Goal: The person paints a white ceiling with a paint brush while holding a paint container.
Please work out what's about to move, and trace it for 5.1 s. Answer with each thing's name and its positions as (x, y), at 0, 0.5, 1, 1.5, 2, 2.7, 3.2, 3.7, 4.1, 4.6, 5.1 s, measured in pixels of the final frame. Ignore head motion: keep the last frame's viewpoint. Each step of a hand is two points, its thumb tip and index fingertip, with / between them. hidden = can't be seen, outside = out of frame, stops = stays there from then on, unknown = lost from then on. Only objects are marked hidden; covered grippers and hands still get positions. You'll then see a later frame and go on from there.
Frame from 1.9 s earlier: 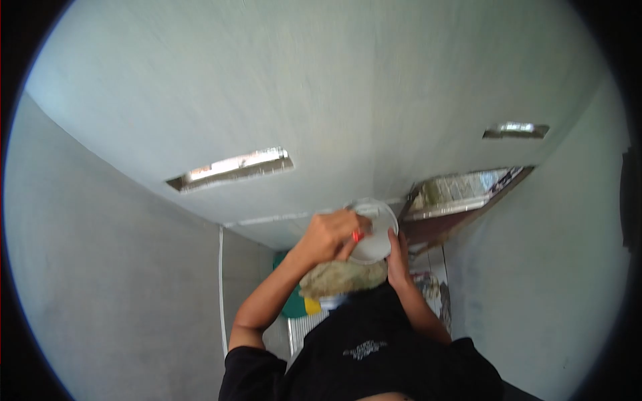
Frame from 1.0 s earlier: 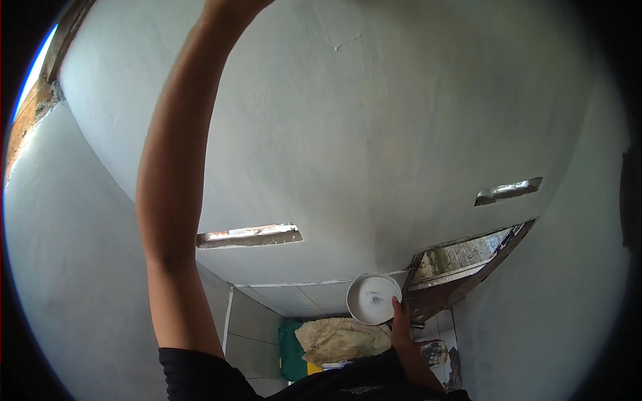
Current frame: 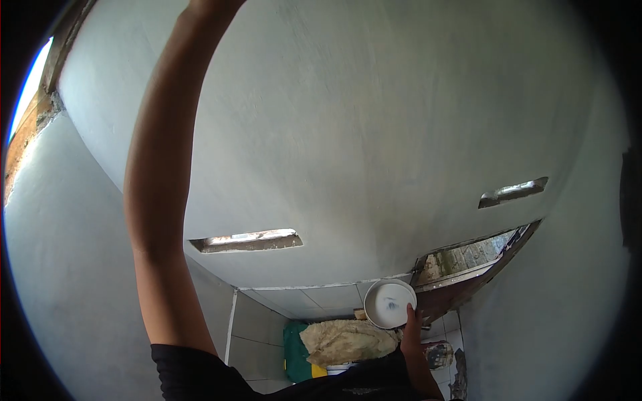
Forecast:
paint brush with red-tipped handle: (387, 157) (400, 133) outside (342, 89) outside outside (466, 6) (428, 126) (391, 205) (373, 238) (360, 260)
round white paint container: (392, 306) (399, 304) (397, 306) (397, 304) (400, 296) (411, 296) (412, 294) (418, 298) (414, 304) (410, 308) (405, 313)

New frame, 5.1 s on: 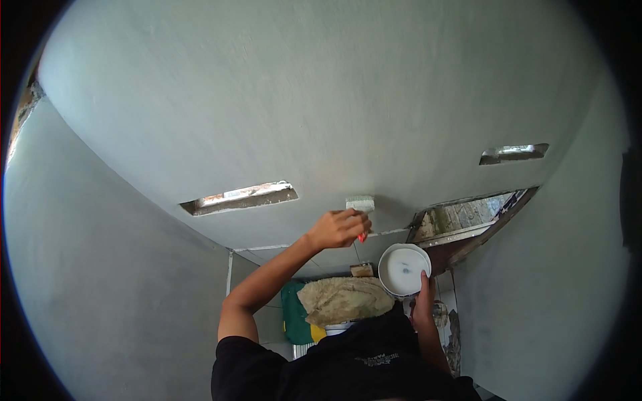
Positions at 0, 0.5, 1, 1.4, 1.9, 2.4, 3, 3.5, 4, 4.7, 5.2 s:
paint brush with red-tipped handle: (360, 213) (315, 138) (316, 234) (319, 264) (341, 253) (339, 253) (247, 80) hidden outside (303, 92) hidden
round white paint container: (404, 270) (390, 268) (372, 267) (357, 271) (356, 270) (357, 260) (354, 239) (364, 246) (368, 248) (374, 249) (374, 252)
left hand: (364, 226)/(367, 221) (332, 171)/(331, 169) (313, 242)/(311, 236) (311, 260)/(311, 257) (345, 258)/(343, 253) (338, 268)/(341, 260) (264, 118)/(255, 103) unknown
right hand: (424, 273)/(423, 268) (411, 271)/(411, 265) (397, 265)/(389, 262) (380, 267)/(375, 265) (374, 266)/(371, 264) (376, 258)/(373, 256) (377, 241)/(375, 240) (361, 261)/(379, 236) unknown

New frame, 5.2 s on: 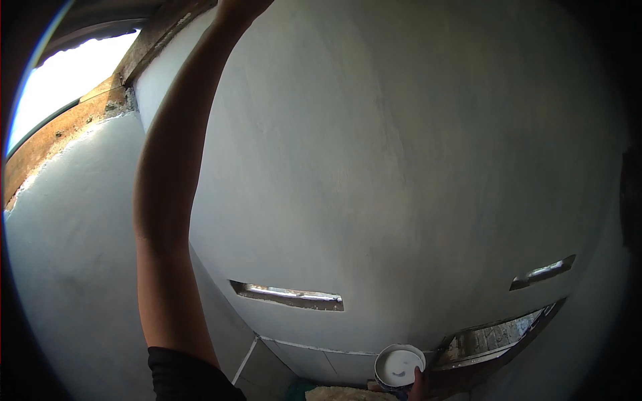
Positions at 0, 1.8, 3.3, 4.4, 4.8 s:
paint brush with red-tipped handle: hidden hidden (378, 242) (399, 263) (360, 145)
round white paint container: (399, 367) hidden (401, 376) (403, 380) (407, 381)

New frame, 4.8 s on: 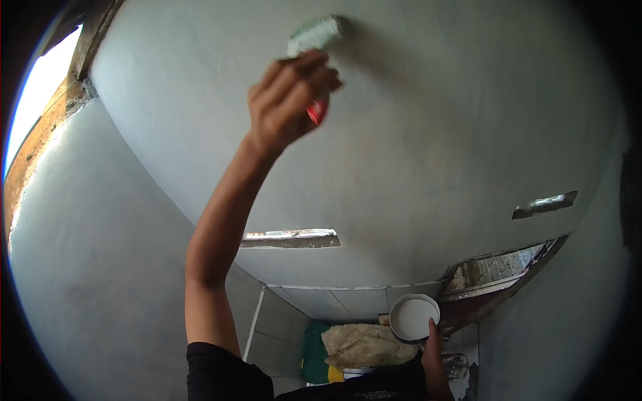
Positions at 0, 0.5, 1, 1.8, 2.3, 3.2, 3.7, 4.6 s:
paint brush with red-tipped handle: (316, 53) (373, 260) (360, 296) (382, 306) (366, 217) (392, 245) (287, 36) (335, 90)
round white paint container: (414, 317) (408, 310) (384, 314) (389, 310) (396, 309) (426, 307) (437, 295) (440, 289)
left hand: (329, 81)/(328, 77) (370, 269)/(370, 262) (361, 287)/(361, 287) (379, 318)/(383, 309) (366, 238)/(369, 228) (396, 265)/(398, 261) (326, 24)/(334, 13) (347, 91)/(348, 85)
right hand: (432, 320)/(432, 318) (431, 312)/(428, 308) (409, 310)/(402, 307) (411, 310)/(407, 309) (417, 309)/(414, 307) (445, 309)/(442, 308) (455, 297)/(453, 296) (459, 286)/(456, 286)

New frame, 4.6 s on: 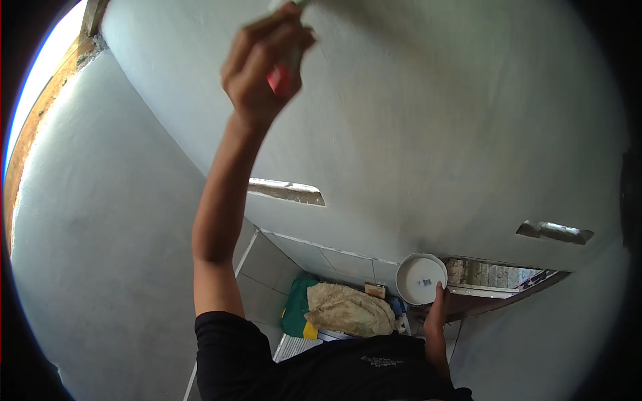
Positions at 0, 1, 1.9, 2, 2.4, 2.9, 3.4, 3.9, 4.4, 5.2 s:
paint brush with red-tipped handle: (287, 40) (364, 129) (297, 76) (340, 140) (354, 207) (357, 206) (360, 204) (335, 264) (319, 279) (341, 286)
round white paint container: (421, 280) (422, 286) (426, 285) (424, 285) (416, 282) (396, 288) (403, 300) (380, 294) (350, 295) (353, 296)
left hand: (307, 42)/(300, 34) (383, 169)/(377, 166) (311, 107)/(308, 105) (348, 179)/(343, 178) (352, 224)/(355, 216) unknown
right hand: (441, 284)/(439, 281) (441, 292)/(440, 290) (444, 291)/(445, 289) (443, 291)/(443, 289) (434, 286)/(435, 282) (413, 296)/(413, 292) (416, 310)/(422, 305) (398, 302)/(399, 296) (372, 296)/(371, 290) (373, 295)/(372, 292)

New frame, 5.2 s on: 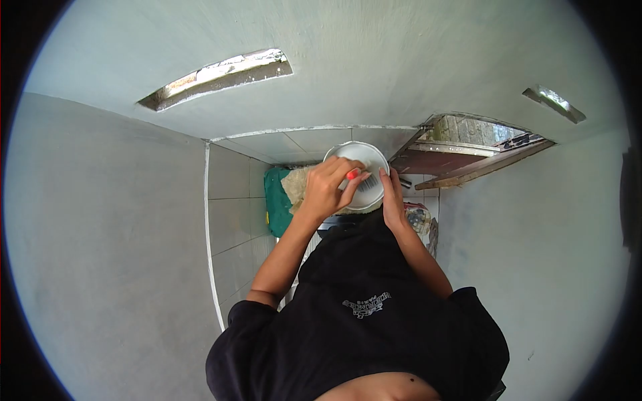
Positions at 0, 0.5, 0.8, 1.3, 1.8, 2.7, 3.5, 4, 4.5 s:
paint brush with red-tipped handle: (355, 170) (342, 171) (365, 162) (379, 96) (376, 107) (378, 132) (389, 58) (368, 139) (386, 48)
round white paint container: (358, 176) (382, 167) (395, 157) (429, 146) (430, 142) (430, 142) (429, 138) (437, 140) (425, 139)
left hand: (359, 170)/(356, 167) (325, 178)/(324, 177) (355, 177)/(357, 185) (381, 114)/(381, 117) (376, 115)/(384, 121) (380, 143)/(377, 144) (398, 87)/(399, 82) (369, 148)/(371, 154) (391, 79)/(398, 77)
right hand: (384, 170)/(378, 166) (409, 166)/(403, 162) (419, 156)/(413, 153) (454, 146)/(447, 141) (454, 138)/(448, 135) (453, 140)/(448, 137) (453, 137)/(447, 135) (460, 140)/(455, 137) (449, 139)/(444, 136)

